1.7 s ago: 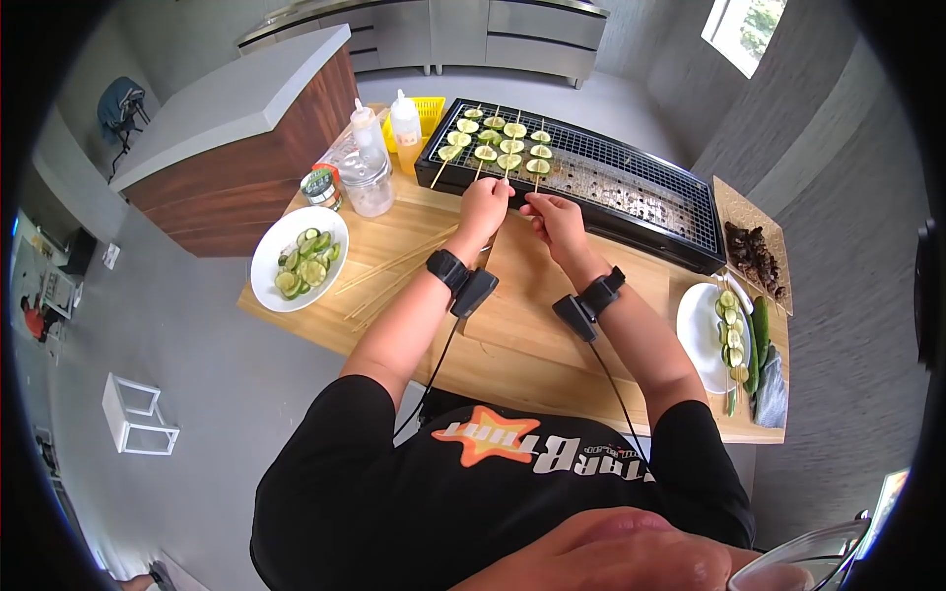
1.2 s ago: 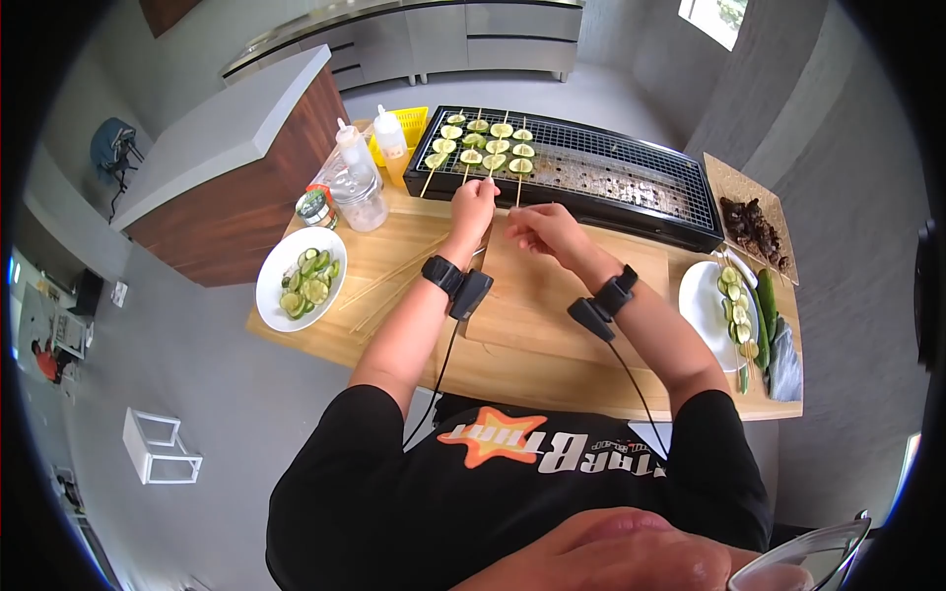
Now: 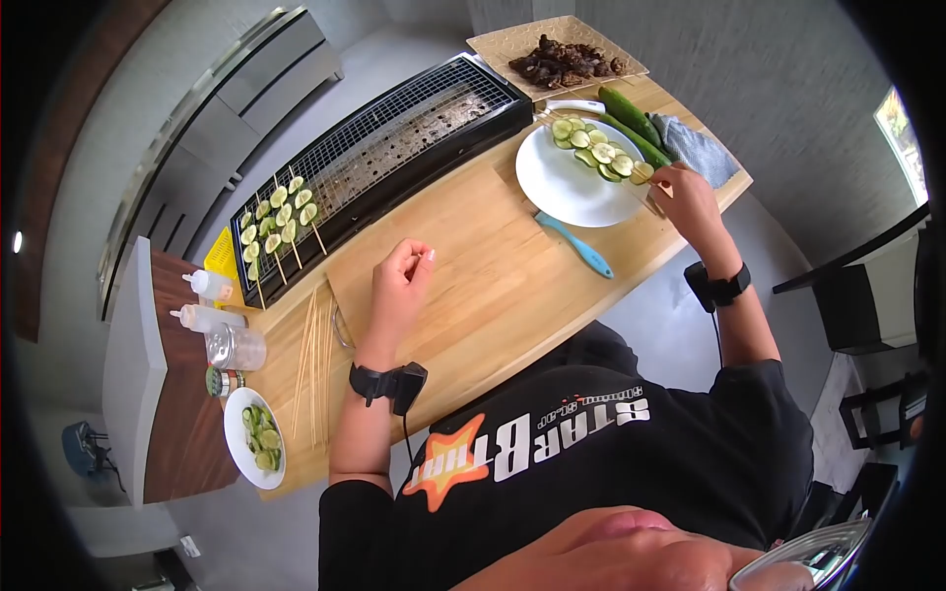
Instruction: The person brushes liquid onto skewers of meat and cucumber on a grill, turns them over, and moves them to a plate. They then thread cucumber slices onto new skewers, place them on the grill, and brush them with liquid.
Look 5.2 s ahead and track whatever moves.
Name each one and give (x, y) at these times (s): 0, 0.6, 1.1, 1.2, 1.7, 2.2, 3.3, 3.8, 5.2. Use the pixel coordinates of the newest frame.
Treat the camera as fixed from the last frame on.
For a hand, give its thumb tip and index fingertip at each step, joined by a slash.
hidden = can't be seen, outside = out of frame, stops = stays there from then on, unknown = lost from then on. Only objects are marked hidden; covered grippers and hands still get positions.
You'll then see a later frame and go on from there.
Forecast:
cucumber skewer: (594, 149) (573, 126) (360, 145) (339, 153) (319, 178) stops
cucumber skewer: (599, 145) (584, 114) (377, 137) (354, 146) (341, 161) stops
cucumber skewer: hidden hidden (587, 152) (587, 152) (587, 152) (587, 152) (587, 152) (599, 156) (369, 151)
cucumber skewer: hidden hidden (598, 144) (598, 144) (598, 144) (598, 144) (598, 144) (604, 151) (356, 138)
left hand: (431, 253)/(429, 261) (427, 251)/(427, 258) (406, 243)/(411, 240) (387, 239)/(394, 230) (353, 239)/(357, 228) (356, 244)/(333, 231) (370, 244)/(358, 233) (375, 244)/(367, 231) unknown
right hand: (657, 188)/(658, 183) (637, 174)/(639, 172) (403, 192)/(407, 195) (374, 196)/(378, 200) (339, 212)/(344, 220) (361, 203)/(361, 211) (635, 204)/(646, 180) (652, 197)/(659, 198) (385, 185)/(401, 201)

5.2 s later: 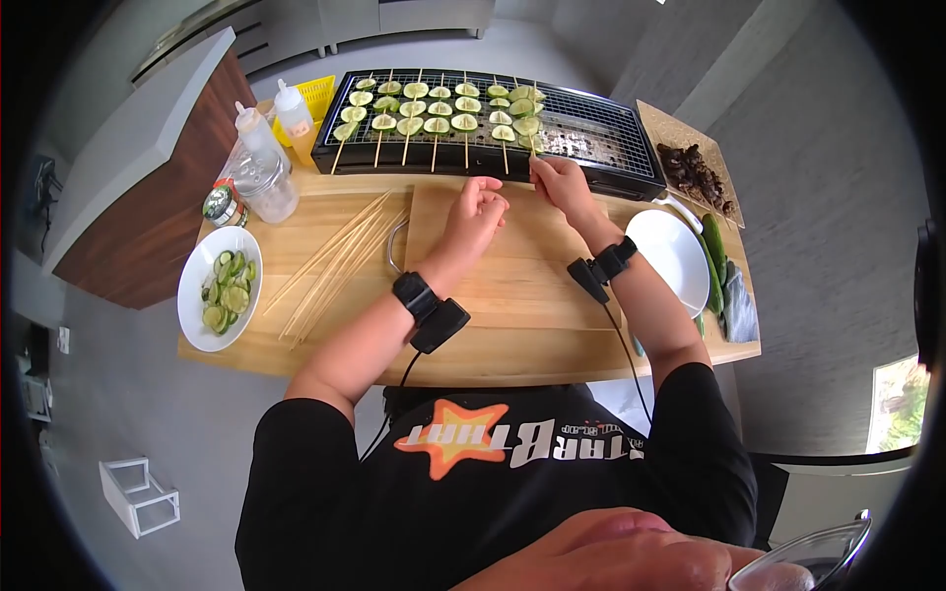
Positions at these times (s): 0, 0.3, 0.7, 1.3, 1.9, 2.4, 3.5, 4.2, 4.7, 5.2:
cucumber skewer: (528, 103) (547, 89) (564, 117) (563, 126) (563, 126) (572, 134) (576, 228) (567, 228) (567, 252) (550, 259)
right hand: (532, 160)/(532, 182) (562, 142)/(556, 165) (572, 155)/(567, 175) (616, 272)/(618, 276) (571, 322)/(564, 321) (576, 323)/(570, 324) (573, 316)/(562, 317) (572, 314)/(561, 315) (570, 316)/(560, 315) (562, 320)/(554, 320)

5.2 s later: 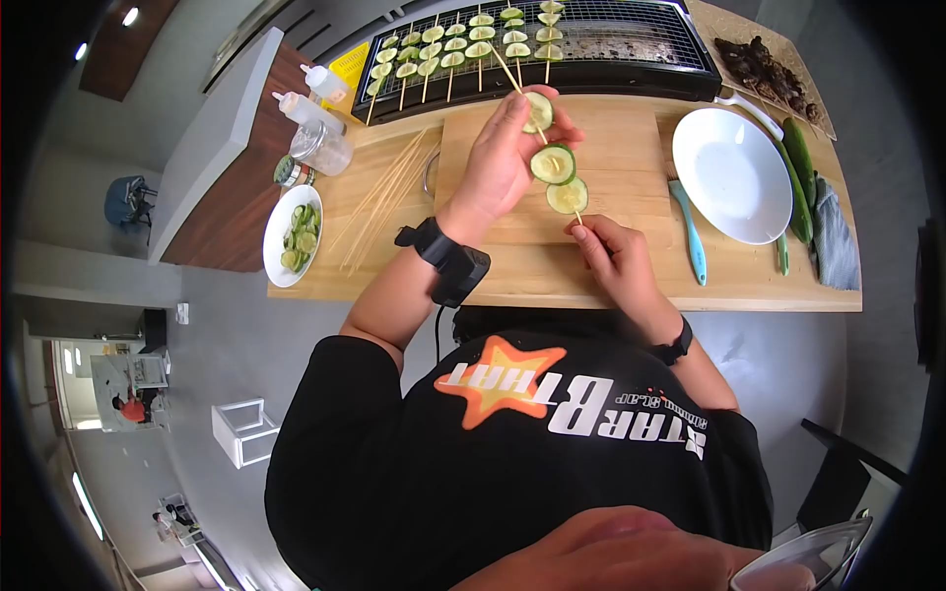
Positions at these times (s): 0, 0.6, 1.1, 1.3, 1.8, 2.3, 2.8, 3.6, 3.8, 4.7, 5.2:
cucumber skewer: (553, 164) (561, 156) (555, 147) (564, 144) (557, 151) (563, 153) (554, 164) (606, 88) (595, 44) (590, 34) (584, 24)
left hand: (518, 97)/(555, 95) (564, 161)/(587, 160) (558, 146)/(582, 147) (563, 158)/(588, 155) (544, 139)/(573, 135) (488, 155)/(496, 134) (454, 175)/(467, 172) (591, 176)/(610, 175) (589, 182)/(607, 186) stops
right hand: (576, 231)/(573, 233) (578, 229)/(573, 230) (578, 227)/(574, 230) (579, 225)/(574, 229) (577, 228)/(572, 232) (577, 227)/(571, 229) (576, 231)/(571, 230) (613, 158)/(599, 167) (599, 87)/(590, 97) (593, 68)/(588, 76) (598, 88)/(613, 111)

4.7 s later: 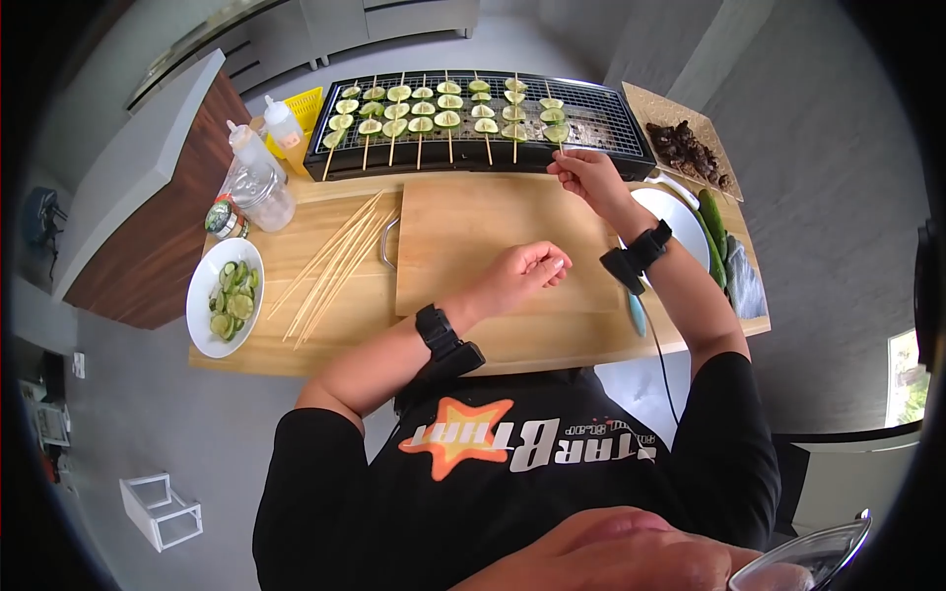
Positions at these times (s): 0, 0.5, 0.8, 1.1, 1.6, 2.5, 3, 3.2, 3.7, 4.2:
blue basting brush: (634, 306) (634, 306) (634, 306) (630, 290) (637, 298) (577, 70) (577, 64) (554, 69) (527, 81) (489, 67)
right hand: (560, 154)/(553, 161) (567, 175)/(574, 196) (629, 298)/(637, 296) (633, 316)/(645, 310) (659, 326)/(666, 326) (586, 67)/(584, 61) (586, 58)/(584, 53) (559, 62)/(556, 57) (533, 69)/(530, 65) (499, 60)/(495, 54)

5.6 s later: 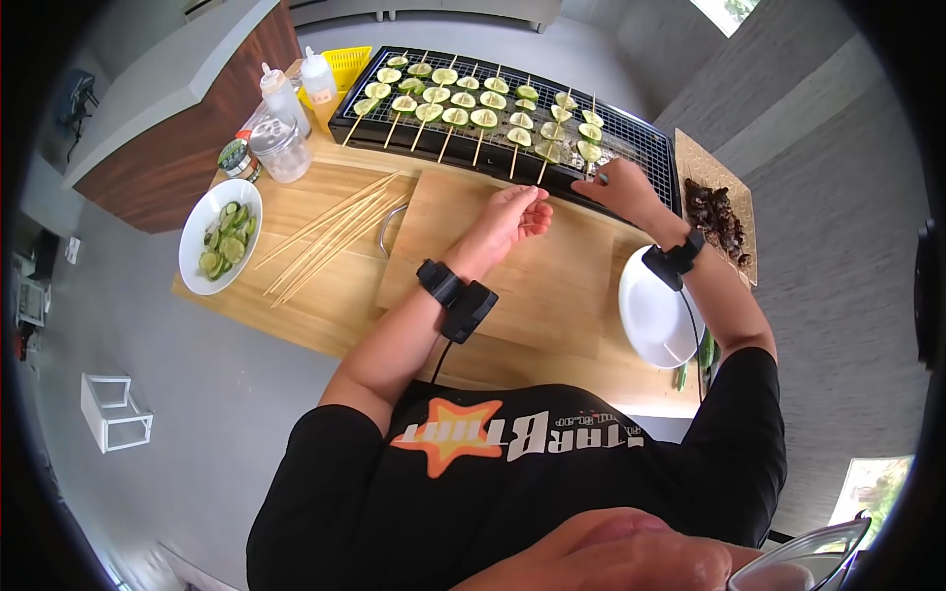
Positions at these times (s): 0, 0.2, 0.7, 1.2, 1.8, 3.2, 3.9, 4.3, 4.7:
cucumber skewer: (590, 134) (592, 133) (605, 121) (604, 140) stops
blue basting brush: (609, 180) (641, 226) (627, 220) (631, 254) (632, 125) (680, 164) (626, 117) (603, 112) (589, 134)
left hand: (533, 189)/(546, 198) (534, 191)/(545, 198) (535, 191)/(545, 199) (534, 191)/(546, 197) (529, 187)/(544, 196) (560, 168)/(560, 180) (562, 189)/(557, 198) (555, 183)/(552, 196) (551, 178)/(551, 190)
right hand: (581, 188)/(606, 194) (588, 180)/(598, 198) (620, 157)/(607, 166) (602, 172)/(595, 213) (639, 103)/(638, 119) (699, 148)/(685, 163) (642, 113)/(639, 120) (606, 110)/(609, 110) (598, 120)/(600, 127)

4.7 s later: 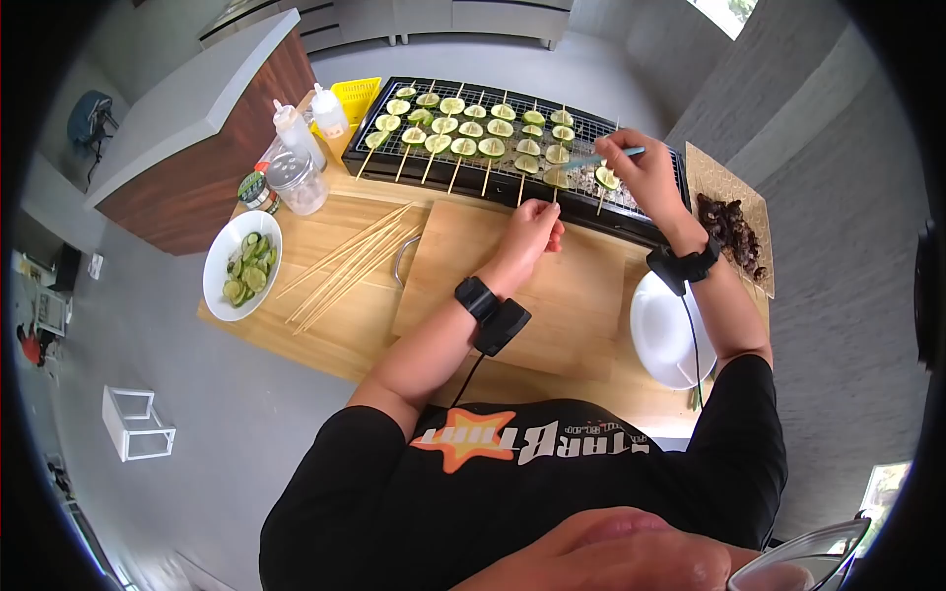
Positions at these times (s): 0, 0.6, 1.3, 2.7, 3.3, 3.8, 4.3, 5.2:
blue basting brush: (591, 160) (563, 118) (596, 130) (518, 110) (543, 133) (535, 106) (522, 118) (493, 112)
left hand: (558, 205)/(559, 216) (517, 184)/(540, 204) (527, 189)/(531, 201) (480, 184)/(498, 192) (495, 180)/(499, 189) (499, 180)/(499, 189) (501, 180)/(502, 189) (435, 179)/(460, 185)
right hand: (599, 146)/(602, 152) (563, 112)/(569, 112) (607, 117)/(606, 120) (521, 102)/(525, 104) (559, 115)/(556, 123) (545, 97)/(544, 102) (529, 105)/(532, 108) (497, 101)/(500, 100)

